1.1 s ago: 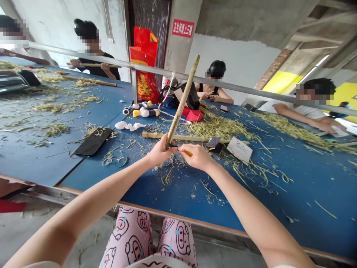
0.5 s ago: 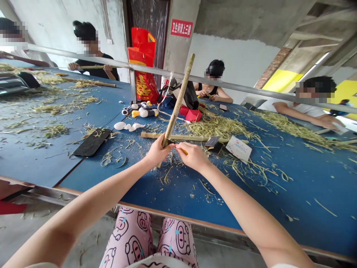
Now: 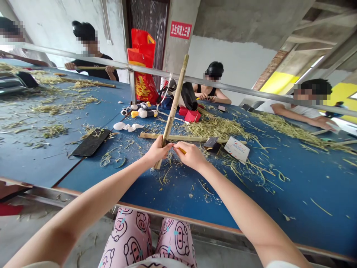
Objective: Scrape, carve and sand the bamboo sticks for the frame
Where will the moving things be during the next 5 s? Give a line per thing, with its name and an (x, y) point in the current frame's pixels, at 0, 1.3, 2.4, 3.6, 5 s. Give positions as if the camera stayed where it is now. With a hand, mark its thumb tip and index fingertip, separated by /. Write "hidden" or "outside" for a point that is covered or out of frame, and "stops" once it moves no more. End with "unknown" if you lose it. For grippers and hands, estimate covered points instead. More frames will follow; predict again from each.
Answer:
long pale bamboo stick: (173, 110) (168, 111) (165, 112) (170, 114) (170, 114)
yellow utility knife: (181, 150) (199, 142) (224, 124) (179, 126) (172, 119)
green bamboo strip: hidden (199, 148) (201, 119) (212, 140) (212, 140)
left hand: (175, 144)/(169, 142) (164, 136)/(165, 139) (162, 135)/(163, 137) (165, 136)/(167, 141) (163, 132)/(168, 140)
right hand: (176, 149)/(173, 150) (194, 141)/(197, 138) (218, 128)/(221, 126) (175, 125)/(177, 131) (168, 118)/(176, 128)

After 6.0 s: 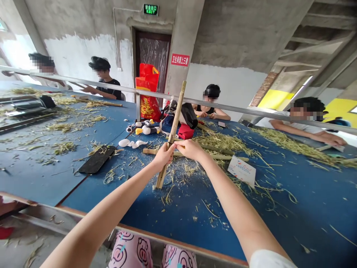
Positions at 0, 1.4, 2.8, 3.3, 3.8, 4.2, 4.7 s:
long pale bamboo stick: (173, 134) (170, 133) (168, 134) stops
yellow utility knife: (180, 145) (177, 148) (242, 178) stops
dark sanding block: hidden hidden (192, 155) (174, 155) (176, 132) (173, 143) (167, 143)
left hand: (177, 144)/(172, 148) (174, 142)/(170, 148) (164, 142)/(171, 148) (163, 140)/(168, 145) (170, 144)/(171, 146) (166, 142)/(170, 147) (165, 142)/(166, 150)
right hand: (177, 146)/(173, 144) (174, 145)/(172, 142) (193, 160)/(192, 151) (174, 157)/(173, 152) (175, 134)/(171, 130) (171, 143)/(167, 141) (169, 143)/(161, 141)

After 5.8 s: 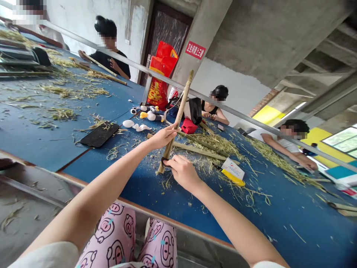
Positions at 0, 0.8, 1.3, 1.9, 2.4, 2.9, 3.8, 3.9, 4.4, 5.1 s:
dark sanding block: (166, 162) (173, 143) (175, 157) (181, 142) (180, 145) (178, 131) (181, 131) (180, 144) (175, 168) (178, 143)
left hand: (178, 133)/(182, 131) (176, 133)/(180, 133) (177, 136)/(177, 135) (177, 135)/(176, 137) (176, 134)/(176, 138) (176, 157)/(174, 151) (174, 159)/(177, 154) (175, 150)/(177, 150) (183, 123)/(179, 122) (186, 122)/(184, 123)
right hand: (172, 163)/(164, 164) (175, 146)/(169, 147) (173, 157)/(168, 152) (179, 147)/(176, 148) (179, 146)/(175, 146) (177, 136)/(176, 137) (179, 133)/(178, 135) (177, 143)/(175, 144) (177, 169)/(171, 169) (180, 146)/(175, 146)

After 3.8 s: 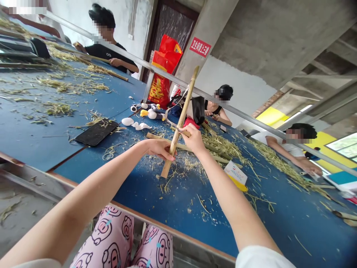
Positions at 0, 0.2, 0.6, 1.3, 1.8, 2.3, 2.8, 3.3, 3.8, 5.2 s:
dark sanding block: (182, 131) (181, 145) (175, 170) (179, 144) (185, 172) (178, 138) (176, 139) (170, 171) (170, 170) (180, 141)
left hand: (174, 161)/(177, 155) (175, 152)/(178, 152) (185, 123)/(181, 122) (188, 121)/(186, 123) (183, 117)/(185, 120) (180, 116)/(185, 118) (180, 116)/(185, 118) (180, 116)/(185, 118) (180, 116)/(185, 118) (182, 117)/(187, 118)
right hand: (180, 134)/(179, 135) (178, 144)/(176, 145) (177, 171)/(170, 172) (181, 147)/(175, 147) (184, 172)/(178, 168) (176, 140)/(173, 140) (176, 140)/(170, 140) (174, 168)/(166, 169) (170, 167)/(164, 168) (182, 142)/(175, 140)

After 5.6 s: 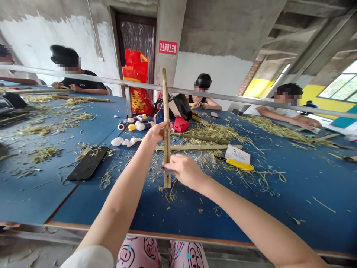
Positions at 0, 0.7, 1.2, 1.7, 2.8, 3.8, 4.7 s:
long pale bamboo stick: (167, 128) (166, 130) (169, 135) (172, 136) (166, 133) (172, 132) (169, 132)
dark sanding block: (168, 169) (171, 172) (175, 181) (176, 170) (177, 169) (179, 140) (174, 137)
left hand: (168, 121)/(169, 121) (167, 121)/(169, 121) (168, 122)/(174, 123) (172, 122)/(176, 126) (167, 117)/(168, 121) (174, 121)/(175, 126) (165, 121)/(170, 121)
right hand: (172, 166)/(164, 168) (173, 170)/(164, 170) (178, 176)/(168, 176) (179, 168)/(169, 166) (176, 167)/(167, 165) (181, 141)/(172, 142) (174, 140)/(167, 140)

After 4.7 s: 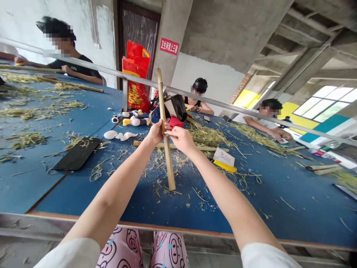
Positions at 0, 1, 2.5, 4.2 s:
long pale bamboo stick: (166, 130) (162, 130) (169, 145) (167, 143)
dark sanding block: (170, 135) (182, 159) (169, 127) hidden
left hand: (163, 119)/(168, 119) (168, 133)/(164, 133) (173, 147)/(171, 146) (173, 148)/(170, 148)
right hand: (170, 138)/(163, 138) (178, 161)/(174, 156) (168, 129)/(167, 125) (215, 151)/(217, 154)

